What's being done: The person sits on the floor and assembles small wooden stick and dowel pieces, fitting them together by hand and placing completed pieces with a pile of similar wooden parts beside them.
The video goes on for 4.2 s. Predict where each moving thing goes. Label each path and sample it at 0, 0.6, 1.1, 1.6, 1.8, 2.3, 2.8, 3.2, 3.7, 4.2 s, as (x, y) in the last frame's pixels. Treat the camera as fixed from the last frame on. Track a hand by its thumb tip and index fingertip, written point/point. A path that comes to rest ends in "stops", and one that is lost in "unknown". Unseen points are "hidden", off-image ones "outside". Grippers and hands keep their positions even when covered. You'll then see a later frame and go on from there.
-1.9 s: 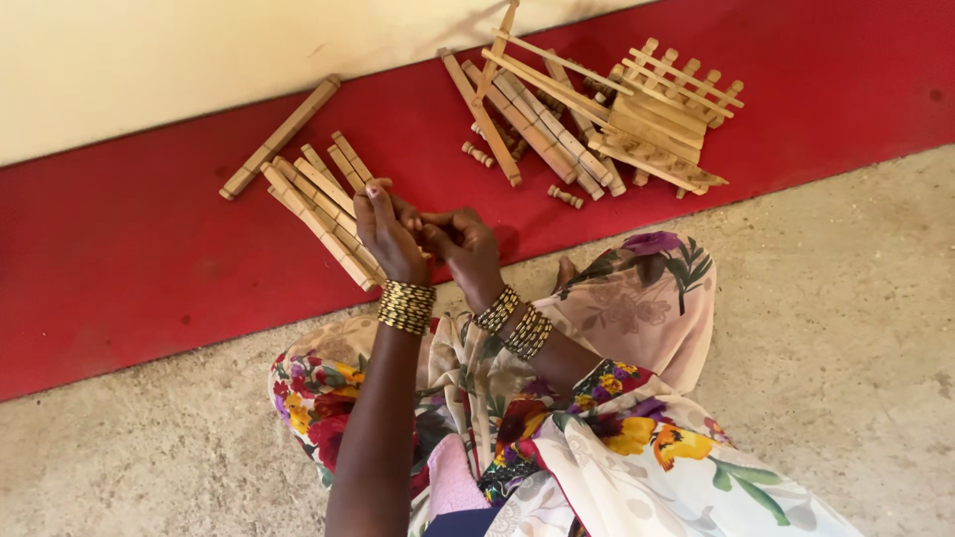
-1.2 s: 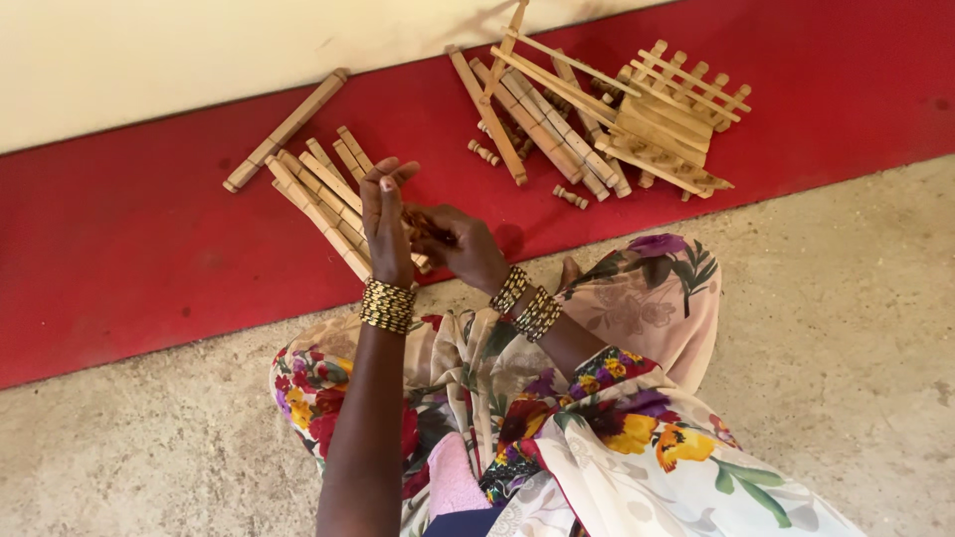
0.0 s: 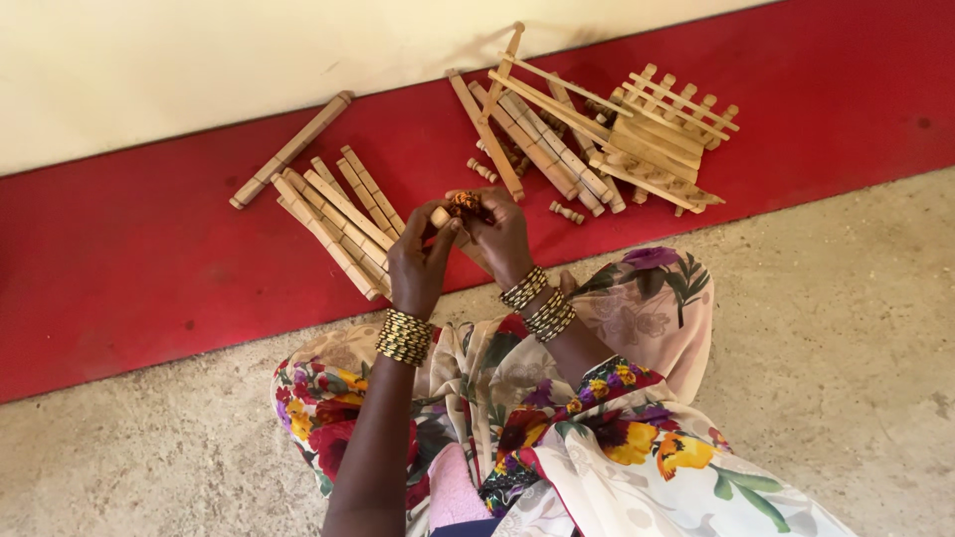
grooved pale wooden stick: (467, 245) (479, 252) (476, 248) (456, 243) (455, 241) (453, 239) (463, 244) (449, 237) (446, 224) (421, 206)
small orange-brown polishing rag: (467, 201) (468, 204) (472, 188) (474, 236) (455, 218) (468, 229) (459, 212) (450, 219) hidden hidden
left hand: (455, 222)/(444, 198) (468, 233)/(459, 211) (463, 226)/(456, 199) (437, 222)/(427, 205) (436, 220)/(429, 198) (429, 220)/(419, 194) (444, 223)/(433, 193) (427, 219)/(416, 202) (424, 200)/(414, 178) (407, 180)/(401, 158)
right hand: (463, 216)/(454, 197) (474, 208)/(463, 187) (479, 206)/(474, 181) (472, 233)/(463, 220) (467, 228)/(458, 206) (464, 230)/(461, 216) (461, 219)/(459, 204) (454, 218)/(448, 211) (439, 197)/(433, 186) (435, 186)/(428, 185)

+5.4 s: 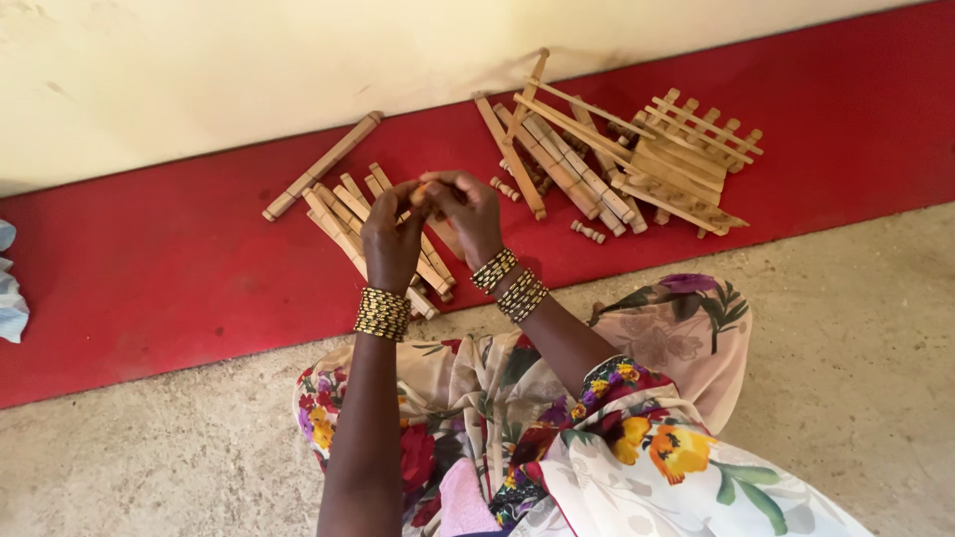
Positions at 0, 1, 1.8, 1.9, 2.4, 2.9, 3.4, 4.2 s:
grooved pale wooden stick: (442, 225) (316, 162) (459, 195) (461, 208) (469, 207) (455, 256) (434, 257) (450, 249)
small orange-brown polishing rag: hidden (450, 219) (449, 204) (468, 172) (436, 258) (455, 252) (440, 244) (414, 229)
left hand: (425, 199)/(417, 185) (342, 178)/(375, 184) (448, 276)/(449, 286) (449, 287)/(439, 280) (433, 279)/(427, 268) (444, 260)/(436, 257) (401, 232)/(416, 215) (382, 201)/(408, 192)
right hand: (438, 196)/(434, 190) (453, 223)/(444, 206) (453, 206)/(441, 194) (460, 181)/(453, 174) (448, 247)/(436, 234) (459, 237)/(454, 233) (453, 242)/(443, 235) (445, 261)/(447, 228)

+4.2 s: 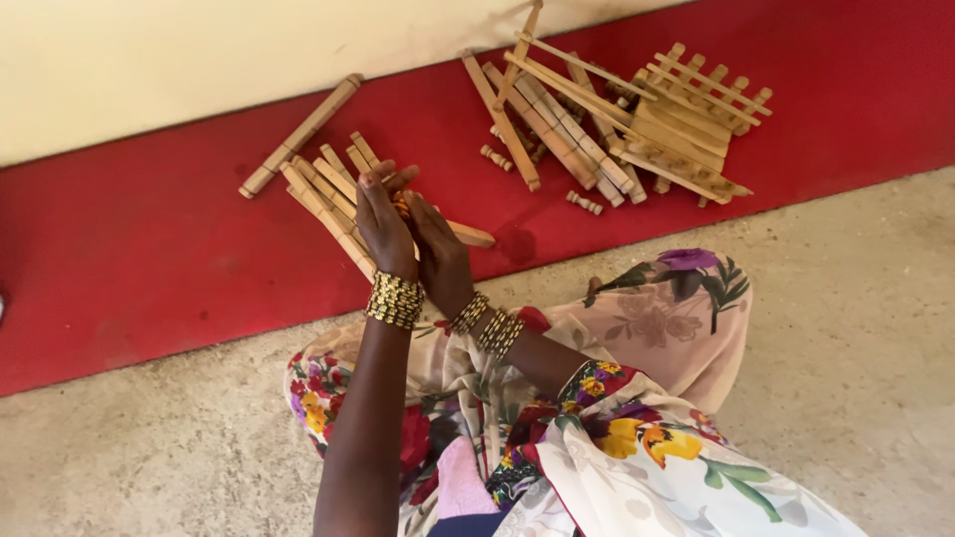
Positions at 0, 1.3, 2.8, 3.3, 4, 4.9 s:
grooved pale wooden stick: (440, 225) (437, 209) (356, 199) (364, 201) (420, 188) (438, 200)
smooth tan wooden stick: (501, 122) (501, 122) (501, 122) (494, 117) (471, 195) (464, 231)
small orange-brown polishing rag: (401, 204) (451, 199) (429, 252) hidden hidden (469, 222)
left hand: (366, 177)/(394, 165) (428, 186)/(405, 179) (418, 236)/(426, 246) (410, 227)/(371, 221) (479, 234)/(485, 233) (436, 212)/(429, 226)
right hand: (436, 237)/(437, 203) (459, 217)/(446, 185) (419, 249)/(413, 238) (518, 192)/(505, 181) (473, 269)/(470, 268) (475, 210)/(464, 205)

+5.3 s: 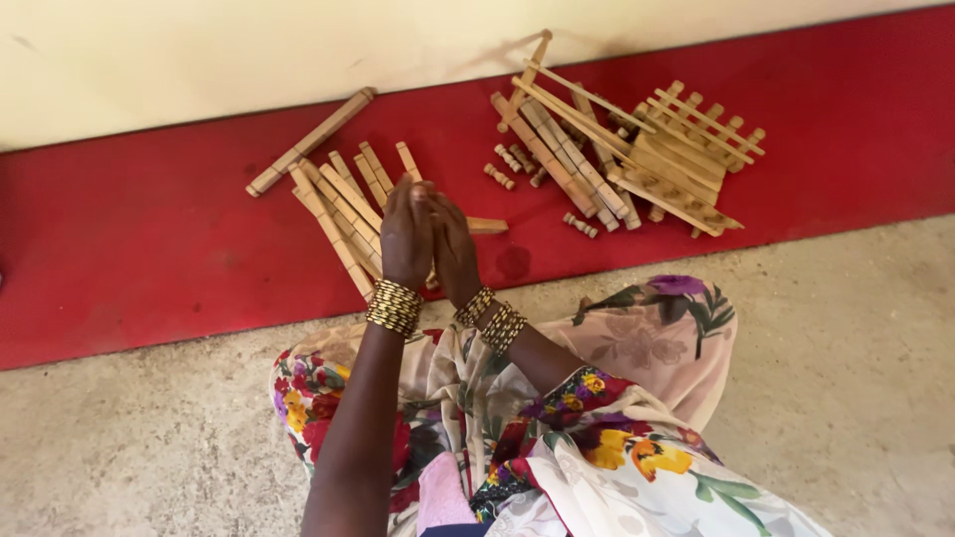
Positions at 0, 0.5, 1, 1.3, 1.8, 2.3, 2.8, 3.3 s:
left hand: (419, 187)/(422, 181) (396, 190)/(406, 180) (390, 186)/(405, 176) (403, 202)/(414, 177) (406, 172)/(415, 155) (403, 175)/(412, 162) (407, 189)/(408, 174) (408, 187)/(416, 216)
right hand: (450, 212)/(436, 190) (456, 215)/(459, 184) (446, 231)/(437, 195) (455, 211)/(455, 201) (451, 206)/(443, 205) (452, 208)/(438, 191) (446, 228)/(450, 214) (436, 236)/(441, 204)

